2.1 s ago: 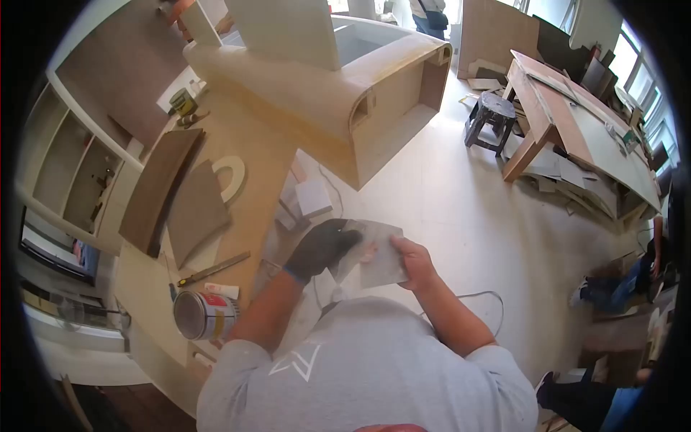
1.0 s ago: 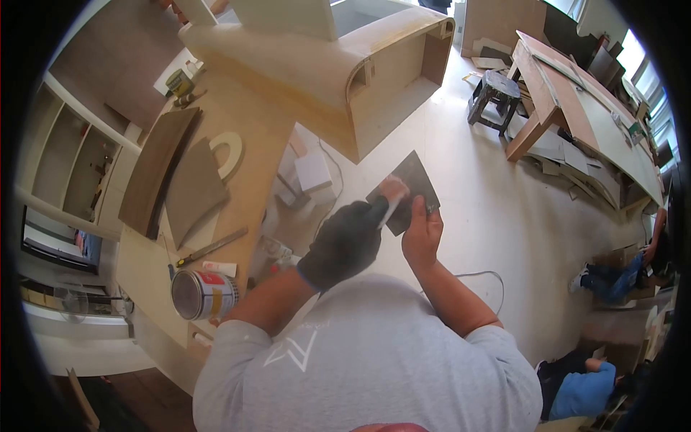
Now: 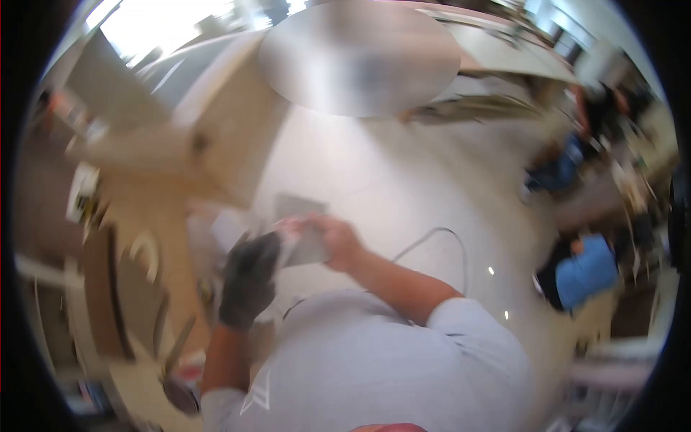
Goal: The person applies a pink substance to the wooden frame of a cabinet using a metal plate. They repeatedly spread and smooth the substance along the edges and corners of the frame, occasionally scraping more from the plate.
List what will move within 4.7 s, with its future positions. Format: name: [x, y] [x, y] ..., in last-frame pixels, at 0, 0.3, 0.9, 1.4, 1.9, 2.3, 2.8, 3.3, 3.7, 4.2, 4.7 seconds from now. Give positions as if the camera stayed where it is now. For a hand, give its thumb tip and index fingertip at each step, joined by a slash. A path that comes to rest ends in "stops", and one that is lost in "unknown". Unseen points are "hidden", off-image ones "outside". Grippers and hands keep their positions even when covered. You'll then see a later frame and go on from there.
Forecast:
small metal scraper blade: [283, 244] [292, 232] [283, 158] [286, 107] [210, 94] [182, 107] [188, 106] [190, 105] [181, 103] [182, 112] [174, 115]
square metal plate with pink putty: [302, 229] [332, 214] [341, 150] [325, 101] [319, 88] [315, 117] [366, 129] [357, 134] [358, 136] [362, 132] [360, 130]
left hand: [266, 268]/[277, 238] [277, 246]/[286, 222] [275, 173]/[277, 163] [276, 125]/[283, 103] [213, 101]/[207, 95] [173, 116]/[177, 107] [172, 114]/[175, 105] [185, 113]/[187, 107] [168, 114]/[174, 102] [179, 120]/[182, 107] [169, 127]/[173, 113]
right hand: [314, 214]/[300, 217] [349, 197]/[335, 198] [358, 139]/[348, 140] [336, 89]/[330, 88] [321, 76]/[316, 86] [311, 112]/[311, 115] [360, 127]/[361, 128] [352, 129]/[353, 131] [353, 131]/[353, 133] [357, 128]/[358, 130] [357, 123]/[357, 126]

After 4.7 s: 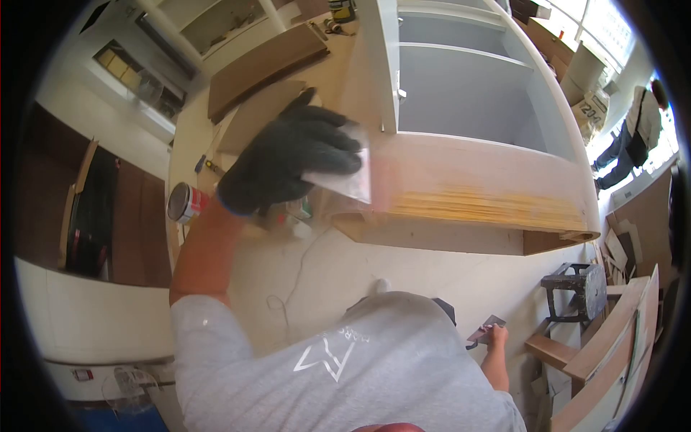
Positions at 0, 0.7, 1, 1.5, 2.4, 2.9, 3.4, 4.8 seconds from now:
small metal scraper blade: [347, 173] [376, 160] [378, 175] [340, 167] [408, 202] [417, 227] [426, 239] [368, 185]
square metal plate with pink putty: [487, 330] [514, 291] [511, 289] [501, 305] [512, 293] [514, 286] [516, 284] [514, 293]
left hand: [322, 177]/[345, 172] [348, 159]/[375, 145] [355, 179]/[377, 165] [308, 161]/[338, 154] [375, 222]/[406, 187] [386, 258]/[415, 218] [401, 259]/[423, 220] [340, 184]/[359, 174]
right hand: [495, 326]/[493, 326] [515, 284]/[512, 285] [512, 287]/[512, 287] [505, 298]/[504, 297] [514, 294]/[512, 293] [512, 286]/[512, 288] [512, 286]/[514, 287] [508, 297]/[513, 293]

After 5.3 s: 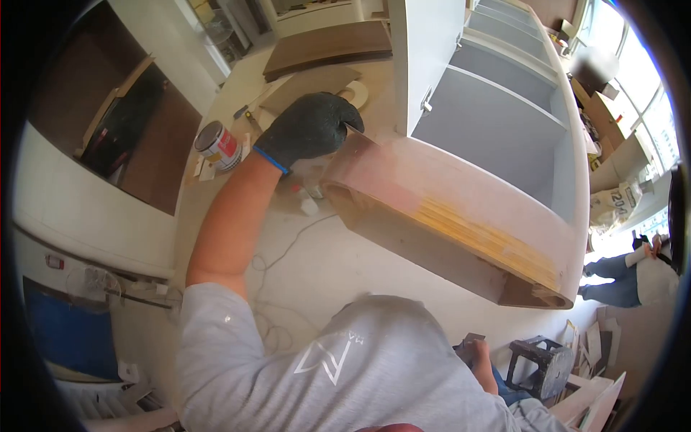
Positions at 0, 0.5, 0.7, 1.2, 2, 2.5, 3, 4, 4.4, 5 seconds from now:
small metal scraper blade: [358, 134] [348, 137] [308, 179] [422, 322] [540, 376] [579, 363] [586, 341] [638, 270] [634, 273] [641, 269]
square metal plate with pink putty: [469, 348] [455, 343] [459, 334] [459, 318] [567, 367] [549, 380] [591, 356] [634, 269] [640, 263] [628, 285]
left hand: [334, 125]/[352, 127] [323, 129]/[337, 133] [296, 168]/[308, 169] [393, 316]/[420, 318] [520, 384]/[547, 378] [583, 355]/[596, 338] [597, 337]/[593, 332] [632, 279]/[642, 269] [628, 281]/[636, 272] [647, 261]/[643, 248]
right hand: [463, 345]/[470, 345] [468, 340]/[461, 339] [472, 334]/[464, 330] [476, 329]/[464, 313] [567, 378]/[568, 367] [560, 382]/[556, 374] [599, 352]/[598, 344] [639, 269]/[637, 263] [644, 266]/[641, 260] [636, 277]/[628, 277]

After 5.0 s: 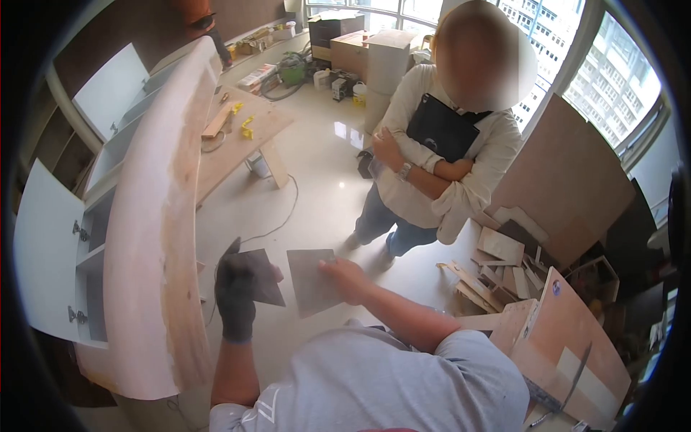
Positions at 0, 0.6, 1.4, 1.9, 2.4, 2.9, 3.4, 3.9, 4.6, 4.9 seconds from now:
small metal scraper blade: [261, 276] [289, 305] [295, 296] [288, 287] [294, 290] [292, 290] [297, 286] [294, 285] [301, 289] [301, 291]
square metal plate with pink putty: [314, 282] [322, 281] [320, 267] [323, 270] [325, 273] [322, 273] [325, 271] [322, 273] [328, 282] [330, 284]
left hand: [244, 266]/[245, 244] [289, 292]/[282, 278] [294, 306]/[291, 281] [285, 303]/[284, 285] [289, 307]/[289, 290] [288, 306]/[287, 292] [292, 302]/[291, 289] [290, 300]/[289, 287] [296, 305]/[293, 292] [297, 307]/[294, 294]
right hand: [321, 259]/[313, 267] [331, 264]/[317, 268] [331, 251]/[323, 251] [333, 253]/[326, 253] [335, 258]/[329, 259] [331, 259]/[326, 259] [334, 257]/[325, 256] [331, 255]/[324, 259] [335, 265]/[328, 265] [336, 268]/[329, 267]

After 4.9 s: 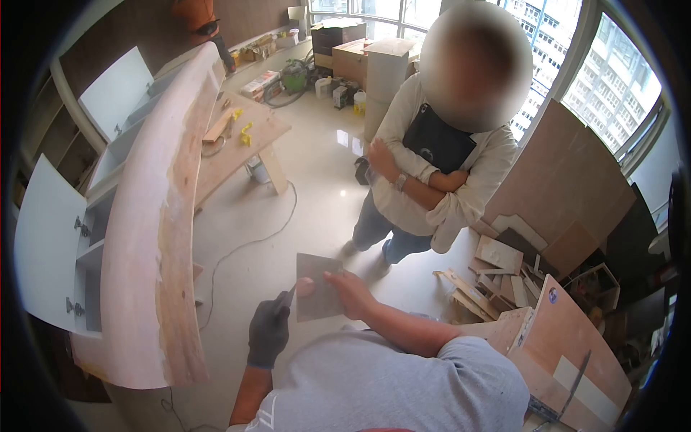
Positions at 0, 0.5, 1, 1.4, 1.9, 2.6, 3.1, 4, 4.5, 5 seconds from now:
small metal scraper blade: [292, 293] [292, 296] [291, 293] [289, 294] [283, 296] [271, 290] [124, 313] [273, 294] [317, 327] [317, 391]
square metal plate with pink putty: [320, 287] [318, 290] [318, 289] [316, 286] [309, 286] [309, 284] [314, 287] [326, 277] [357, 290] [352, 351]
left hand: [287, 308]/[284, 296] [288, 310]/[286, 299] [287, 309]/[287, 296] [282, 310]/[284, 295] [276, 311]/[278, 297] [264, 306]/[265, 288] [132, 332]/[121, 325] [278, 297]/[275, 283] [309, 339]/[314, 321] [316, 406]/[315, 390]
right hand: [326, 272]/[320, 271] [326, 273]/[319, 275] [324, 273]/[317, 273] [319, 270]/[316, 271] [313, 271]/[308, 272] [315, 270]/[310, 269] [320, 273]/[314, 272] [334, 264]/[330, 265] [369, 279]/[366, 275] [364, 347]/[353, 337]

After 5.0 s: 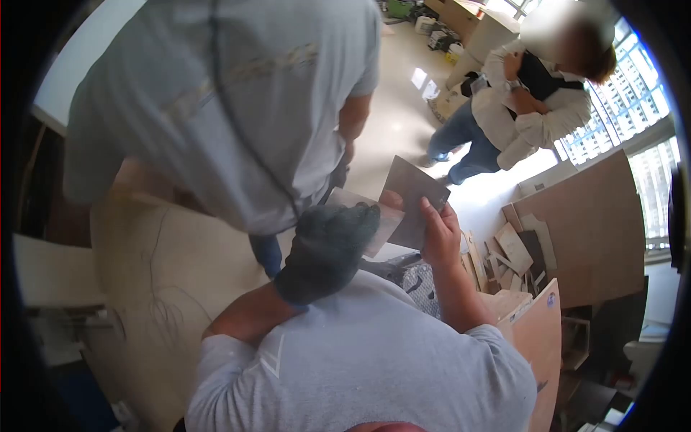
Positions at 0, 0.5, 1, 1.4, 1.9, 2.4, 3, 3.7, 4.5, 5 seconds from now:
small metal scraper blade: [369, 219] [149, 224] [104, 160] [105, 158] [101, 146] [102, 158] [95, 183] [307, 148] [355, 103] [271, 172]
square metal plate with pink putty: [411, 202] [340, 182] [272, 166] [253, 166] [240, 164] [209, 118] [269, 159] [347, 125] [356, 145] [301, 176]
left hand: [354, 243]/[373, 213] [148, 229]/[152, 217] [101, 169]/[100, 164] [99, 163]/[100, 162] [102, 153]/[107, 146] [92, 174]/[101, 151] [92, 180]/[96, 173] [295, 161]/[310, 140] [348, 114]/[371, 93] [278, 151]/[290, 154]
right hand: [427, 200]/[418, 190] [359, 165]/[352, 159] [279, 149]/[273, 151] [259, 150]/[256, 150] [246, 144]/[241, 148] [217, 102]/[201, 110] [279, 145]/[268, 147] [368, 114]/[357, 119] [360, 133]/[353, 135] [312, 153]/[302, 159]

